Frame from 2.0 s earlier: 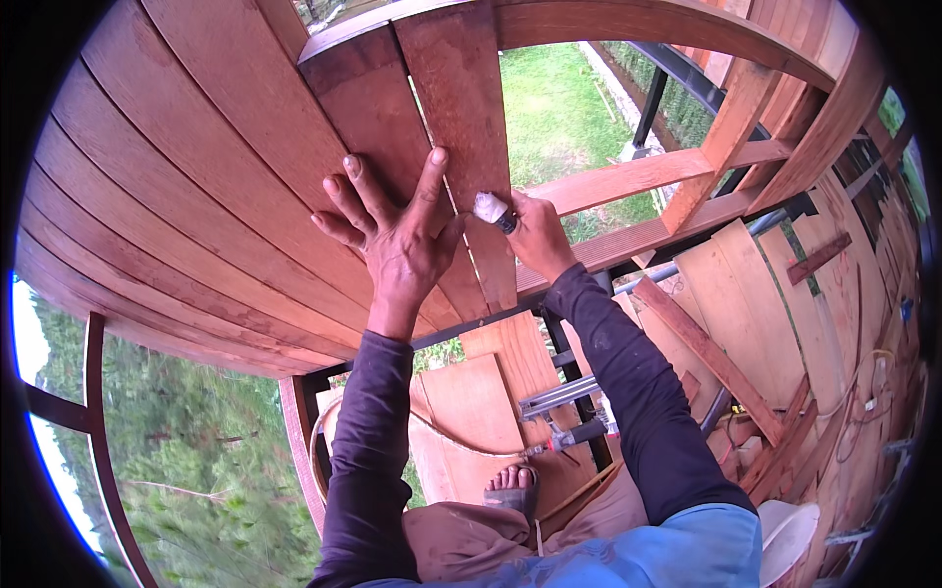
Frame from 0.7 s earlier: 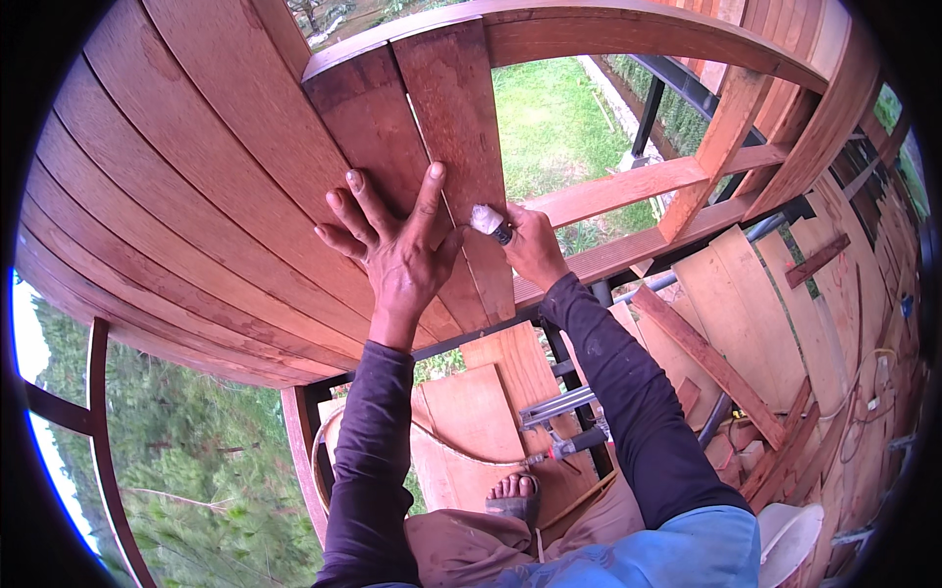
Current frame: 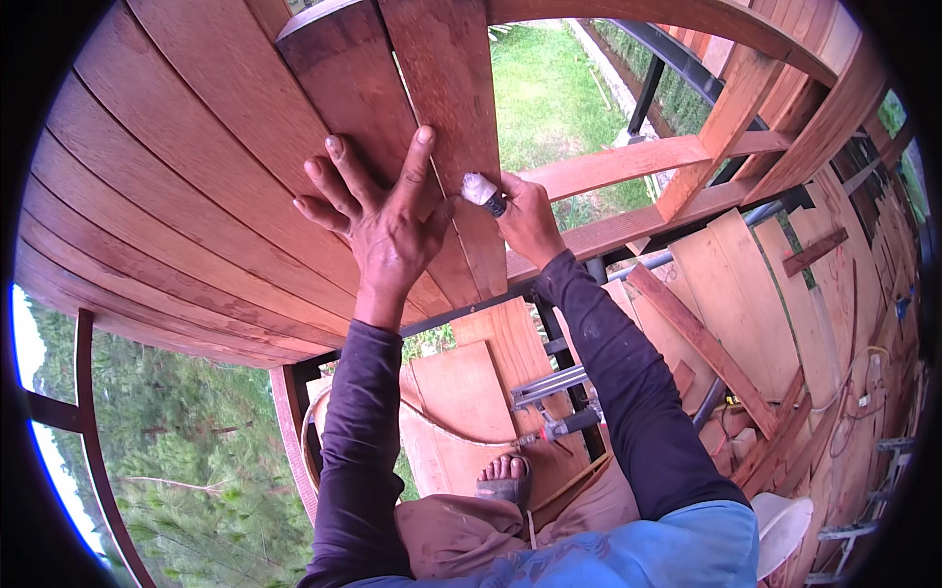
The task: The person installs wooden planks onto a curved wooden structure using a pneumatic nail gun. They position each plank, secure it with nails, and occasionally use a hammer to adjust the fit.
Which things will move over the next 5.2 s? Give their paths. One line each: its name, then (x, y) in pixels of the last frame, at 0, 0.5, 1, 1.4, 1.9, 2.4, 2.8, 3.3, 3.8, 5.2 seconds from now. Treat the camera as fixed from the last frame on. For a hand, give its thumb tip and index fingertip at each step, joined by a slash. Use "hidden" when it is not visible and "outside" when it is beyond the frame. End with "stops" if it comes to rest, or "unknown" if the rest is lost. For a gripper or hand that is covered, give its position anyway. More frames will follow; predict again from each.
silver and red pneumatic nail gun: (571, 401) (571, 401) (571, 401) (571, 401) (579, 399) (623, 334) (611, 194) (582, 167) (578, 166) (593, 89)
dark reddish wooden plank: (462, 132) (463, 150) (482, 219) (488, 216) (472, 180) (457, 142) (456, 138) (454, 129) (454, 128) (464, 139)
left hand: (446, 201)/(429, 137) (453, 198)/(430, 132) (461, 187)/(420, 120) (462, 198)/(431, 131) (447, 202)/(429, 133) (449, 198)/(420, 132) (450, 197)/(422, 133) (435, 199)/(425, 133) (435, 199)/(424, 134) (455, 198)/(425, 135)
right hand: (478, 189)/(478, 182) (489, 183)/(484, 171) (594, 369)/(570, 373) (585, 418)/(585, 417) (564, 426)/(574, 419) (611, 309)/(611, 302) (641, 206)/(598, 170) (610, 168)/(567, 142) (610, 168)/(566, 140) (561, 160)/(596, 86)

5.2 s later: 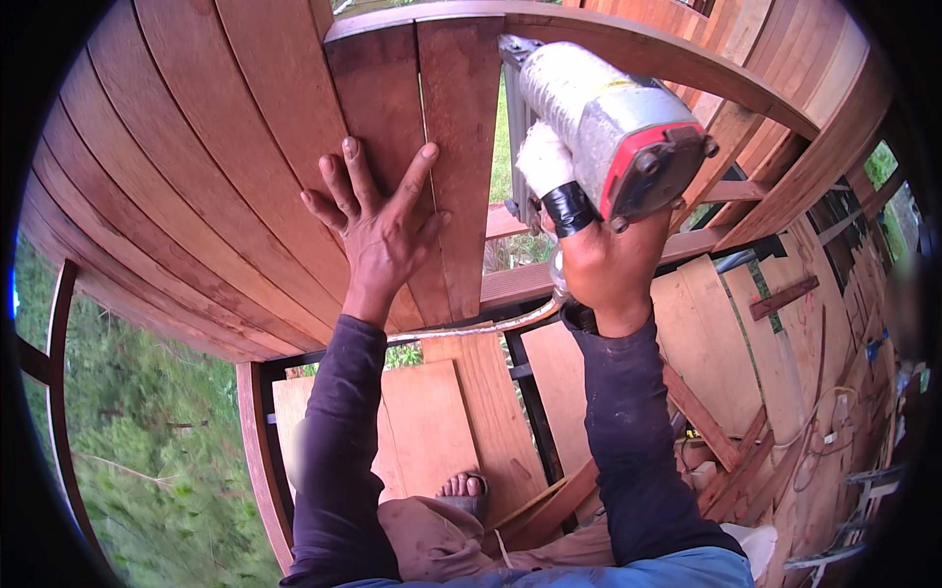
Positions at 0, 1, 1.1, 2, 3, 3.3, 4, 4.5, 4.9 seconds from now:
silver and red pneumatic nail gun: (581, 129) (589, 143) (590, 137) (533, 148) (507, 368) (501, 367) (488, 373) (479, 364) (476, 357)
dark reddish wooden plank: (461, 162) hidden hidden (455, 204) (461, 241) (461, 244) (459, 218) (461, 255) (462, 263)
right hand: (548, 185)/(584, 126) (544, 214)/(543, 173) (540, 215)/(545, 169) (481, 221)/(496, 174) (519, 357)/(503, 355) (520, 355)/(507, 353) (511, 359)/(495, 361) (506, 350)/(488, 353) (502, 346)/(484, 346)

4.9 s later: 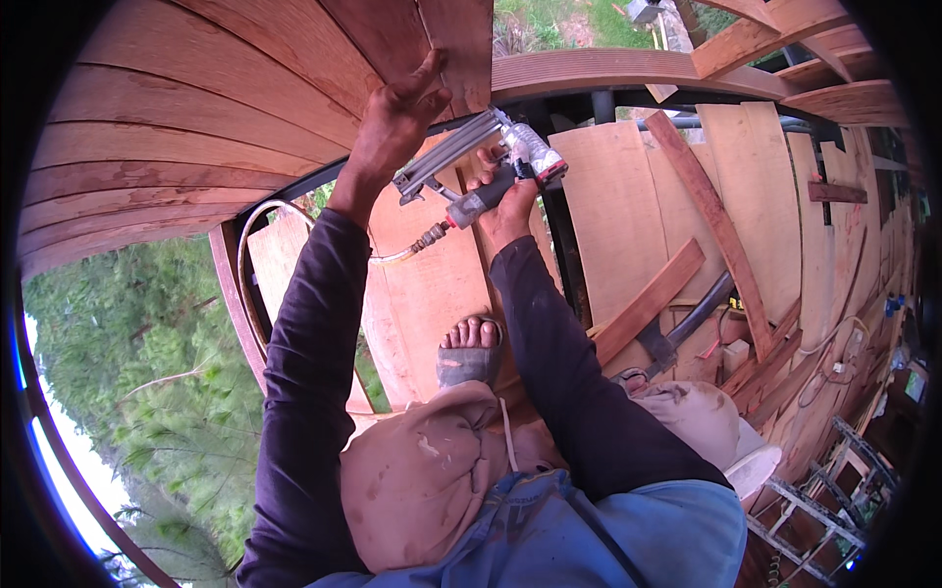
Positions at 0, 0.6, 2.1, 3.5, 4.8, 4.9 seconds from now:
silver and red pneumatic nail gun: (489, 165) (483, 163) (473, 177) (516, 109) (495, 102) (493, 101)
left hand: (451, 93)/(439, 54) (451, 93)/(440, 53) (450, 95)/(447, 59) outside outside outside
right hand: (524, 151)/(499, 150) (521, 151)/(494, 150) (499, 165)/(477, 171) (460, 107)/(465, 93) (429, 105)/(455, 90) (434, 109)/(455, 91)

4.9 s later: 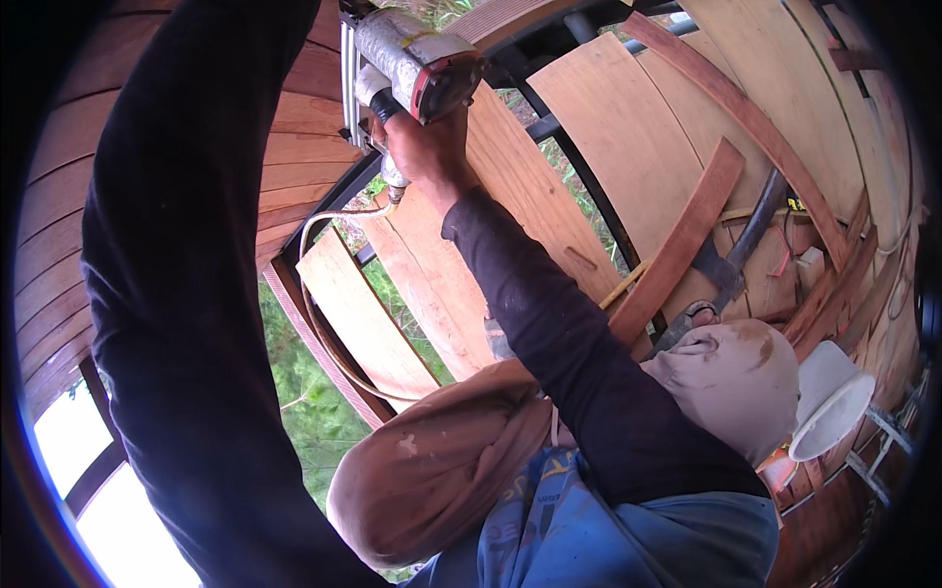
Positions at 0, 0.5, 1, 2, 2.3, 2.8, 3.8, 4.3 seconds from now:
silver and red pneumatic nail gun: (397, 78) (521, 151) (553, 183) (551, 200) stops
lighter reddish wooden plank: (760, 126) (760, 126) (760, 126) (757, 141) (747, 139) (709, 187) hidden outside
left hand: outside outside outside outside (589, 22)/outside (709, 215)/(762, 182) unknown
right hand: (371, 106)/(389, 81) (540, 135)/(517, 137) (574, 173)/(549, 181) (779, 155)/(787, 147) (775, 155)/(777, 154) (712, 158)/(704, 165) (783, 88)/(704, 96) outside

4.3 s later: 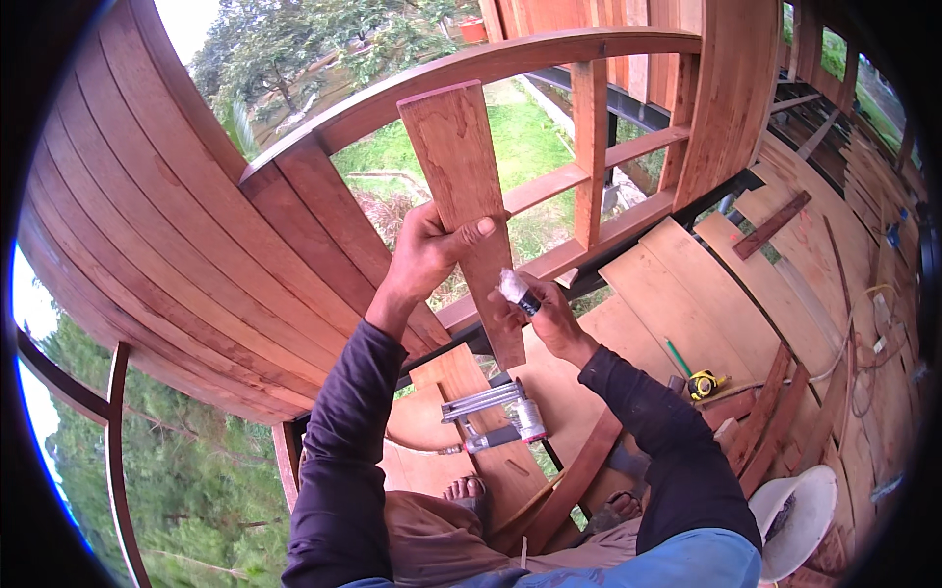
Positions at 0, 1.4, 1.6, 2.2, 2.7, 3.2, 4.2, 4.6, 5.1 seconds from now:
lighter reddish wooden plank: (475, 228) (393, 207) (391, 206) (393, 213) (406, 238) (407, 236) (398, 216) (403, 236) (412, 253)
left hand: (493, 225)/(496, 210) (379, 211)/(345, 166) (379, 211)/(344, 166) (381, 211)/(344, 167) (368, 210)/(341, 164) (366, 207)/(341, 161) unknown
right hand: (511, 289)/(497, 288) (438, 230)/(427, 248) (436, 234)/(424, 251) (436, 233)/(422, 252) (437, 235)/(420, 250) (435, 234)/(423, 249) (433, 225)/(424, 256) (434, 233)/(423, 253) (435, 234)/(423, 247)

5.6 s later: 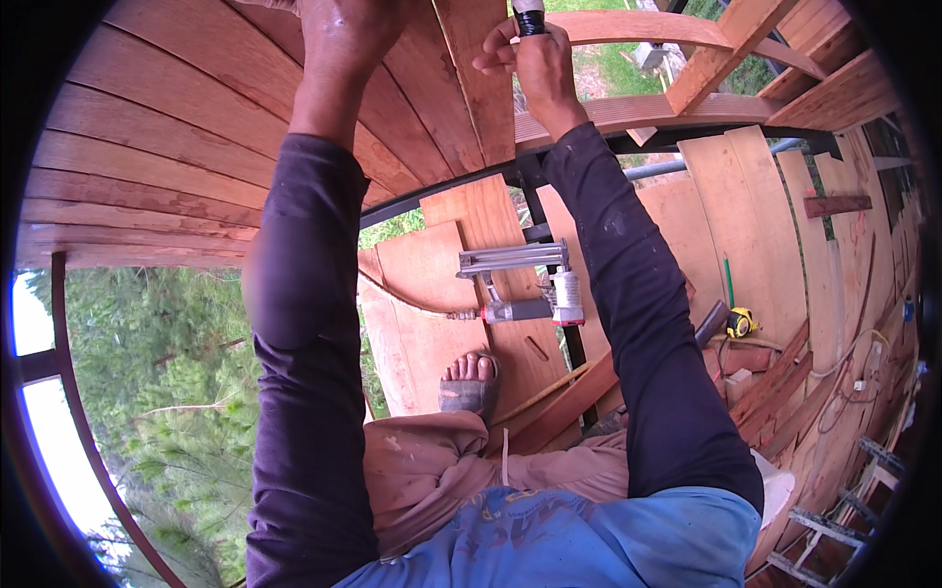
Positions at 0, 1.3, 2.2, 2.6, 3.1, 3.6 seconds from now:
silver and red pneumatic nail gun: (527, 284) (527, 284) (527, 284) (534, 289) (542, 277) (547, 188)
lighter reddish wooden plank: (483, 51) outside outside (483, 16) outside outside
right hand: (522, 26)/(494, 41) (514, 24)/(487, 32) (554, 290)/(550, 292) (532, 317)/(530, 321) (539, 274)/(533, 275) (515, 200)/(512, 193)

